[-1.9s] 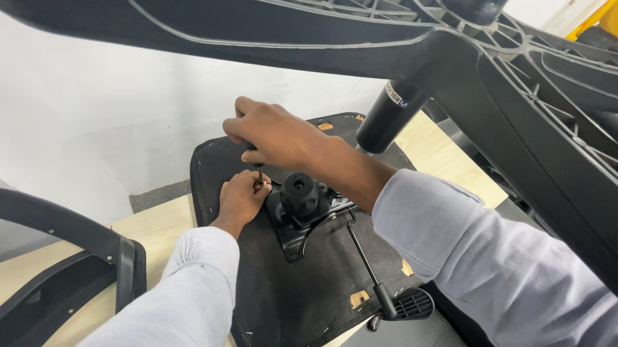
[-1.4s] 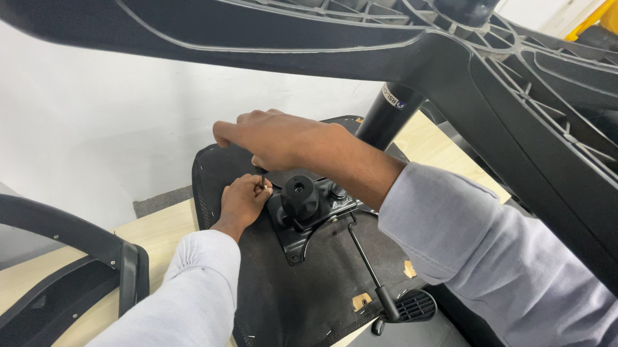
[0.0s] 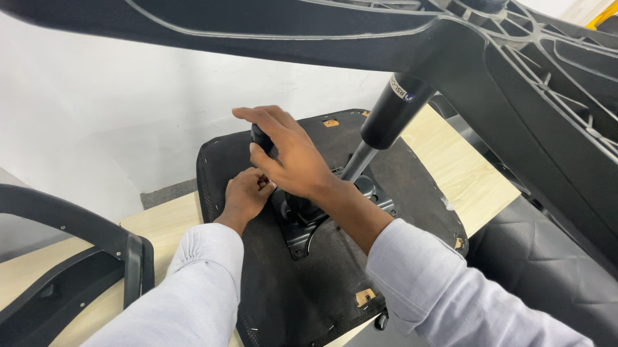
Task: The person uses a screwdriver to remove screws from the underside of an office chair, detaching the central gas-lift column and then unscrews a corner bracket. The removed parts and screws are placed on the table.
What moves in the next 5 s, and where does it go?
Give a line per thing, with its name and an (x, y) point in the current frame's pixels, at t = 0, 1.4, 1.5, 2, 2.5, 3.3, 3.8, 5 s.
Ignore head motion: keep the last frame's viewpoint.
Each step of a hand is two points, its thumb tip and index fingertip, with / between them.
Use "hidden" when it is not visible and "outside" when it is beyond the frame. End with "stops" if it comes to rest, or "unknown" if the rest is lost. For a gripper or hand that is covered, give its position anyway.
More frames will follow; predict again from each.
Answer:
large black-handled screwdriver: (261, 147) (233, 158) (235, 155) (259, 141) (274, 138) (263, 137) stops
left hand: (274, 184)/(265, 187) (279, 175)/(271, 149) (278, 175)/(275, 155) (273, 186)/(265, 186) stops
right hand: (246, 147)/(236, 110) (218, 165)/(213, 143) (222, 155)/(215, 131) (244, 130)/(241, 104) (268, 115)/(263, 84) (247, 124)/(239, 93) (245, 131)/(237, 107) (253, 121)/(250, 91)

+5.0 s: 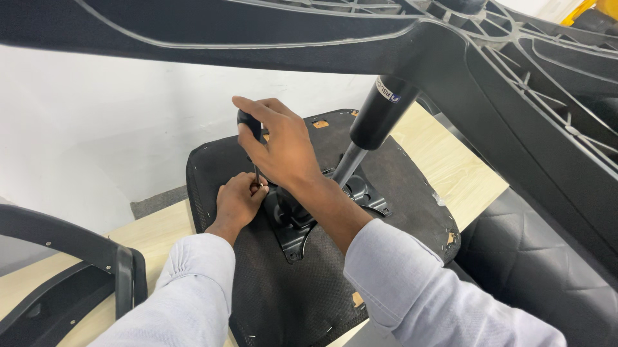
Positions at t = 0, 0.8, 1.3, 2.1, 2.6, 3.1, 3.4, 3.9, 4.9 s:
large black-handled screwdriver: (252, 140) (289, 148) (287, 168) (261, 248) (245, 291) (244, 289) (245, 288) (256, 289) (313, 246)
chair base with gas-lift column and mounting plate: (381, 112) (381, 112) (381, 112) (381, 112) (381, 112) (381, 112) (381, 112) (381, 112) (406, 118)
metal screw: (259, 187) (256, 177) (233, 195) (190, 305) outside outside outside hidden hidden
left hand: (266, 188)/(262, 188) (262, 182)/(257, 178) (236, 204)/(235, 198) (193, 321)/(187, 315) outside outside outside (222, 312)/(215, 290) (311, 264)/(293, 264)
right hand: (240, 126)/(234, 96) (289, 143)/(304, 112) (298, 164)/(316, 133) (270, 243)/(277, 208) (257, 288)/(262, 260) (267, 281)/(273, 255) (269, 280)/(275, 255) (278, 280)/(287, 255) (367, 167)/(392, 143)

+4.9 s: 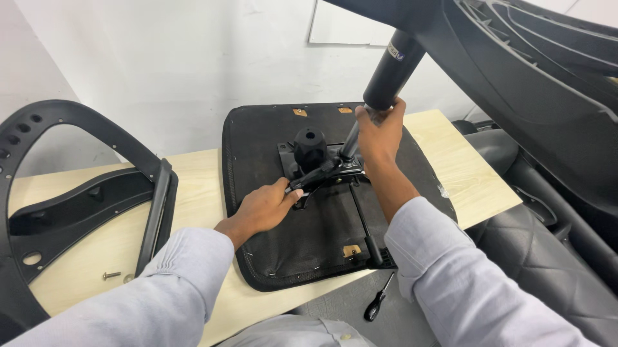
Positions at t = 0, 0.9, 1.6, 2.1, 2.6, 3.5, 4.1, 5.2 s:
large black-handled screwdriver: (304, 180) (288, 188) (290, 179) stops
chair base with gas-lift column and mounting plate: (394, 69) (439, 65) (497, 69) (520, 87) (519, 102) (476, 134) (488, 129) (504, 97)
left hand: (299, 191)/(285, 195) (284, 195)/(269, 199) (285, 188)/(269, 190) (281, 188)/(265, 193) (283, 186)/(268, 189) (280, 188)/(265, 191) (278, 185)/(264, 189) (282, 186)/(268, 187)
right hand: (358, 110)/(383, 96) (399, 103)/(419, 89) (454, 103)/(479, 98) (488, 112)/(516, 106) (504, 113)/(505, 124) (485, 114)/(497, 116) (495, 115)/(515, 123) (484, 120)/(505, 121)

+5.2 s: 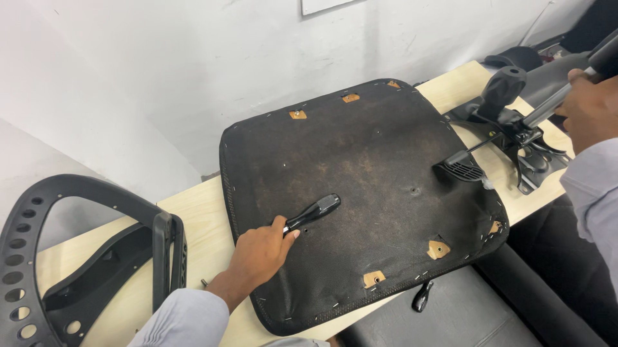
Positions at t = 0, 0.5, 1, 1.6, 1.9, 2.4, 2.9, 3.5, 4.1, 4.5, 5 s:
large black-handled screwdriver: (298, 221) (297, 222) (298, 222) (259, 208) (235, 198) (249, 220) (259, 225) (313, 183) (300, 106) (301, 108) (298, 111)
chair base with gas-lift column and mounting plate: (605, 60) (565, 79) (605, 50) outside stops
black chair seat: (355, 197) (355, 197) (355, 197) (352, 217) (349, 203) (355, 215) (354, 222) (348, 225) stops
left hand: (295, 232)/(281, 232) (296, 235)/(282, 234) (296, 235)/(282, 234) (284, 250)/(249, 227) (281, 235)/(233, 212) (294, 262)/(246, 239) (295, 275)/(249, 244) (314, 222)/(296, 186) (285, 166)/(274, 122) (287, 166)/(273, 122) (290, 168)/(275, 125)
right hand: (566, 80)/(603, 76) (556, 60)/(586, 53) (518, 81)/(538, 73) (355, 236)/(366, 189) (351, 238)/(359, 190) (360, 250)/(367, 199) (360, 255)/(367, 205) (310, 157)/(325, 135) (305, 95)/(326, 76) (302, 99)/(321, 77) (298, 106)/(312, 83)

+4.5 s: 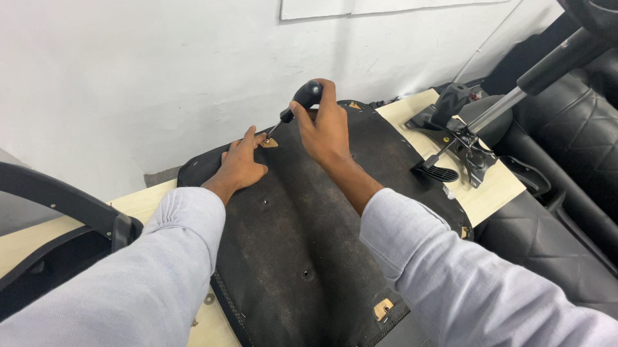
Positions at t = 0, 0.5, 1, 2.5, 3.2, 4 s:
large black-handled screwdriver: (291, 112) (288, 114) (284, 106) (278, 97) (264, 99) (285, 98)
right hand: (294, 103)/(311, 85) (290, 109)/(304, 89) (287, 94)/(302, 61) (270, 73)/(287, 62) (249, 72)/(267, 66) (278, 70)/(306, 68)

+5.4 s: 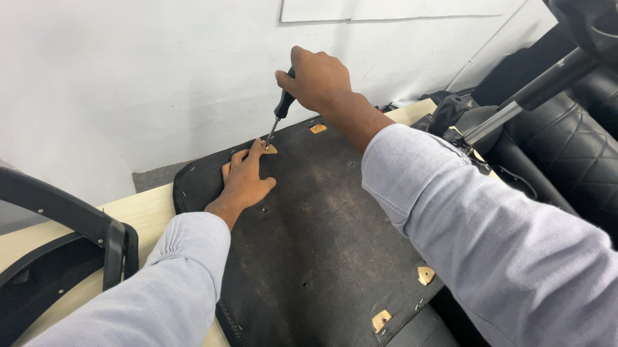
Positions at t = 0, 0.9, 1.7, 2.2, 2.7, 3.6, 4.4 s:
large black-handled screwdriver: (284, 106) (281, 105) (278, 105) (268, 107) (266, 108) (273, 110) (277, 107)
right hand: (280, 75)/(301, 77) (278, 74)/(294, 69) (271, 81)/(284, 70) (251, 88)/(266, 79) (261, 89)/(259, 60) (267, 80)/(273, 61) (281, 79)/(282, 53)

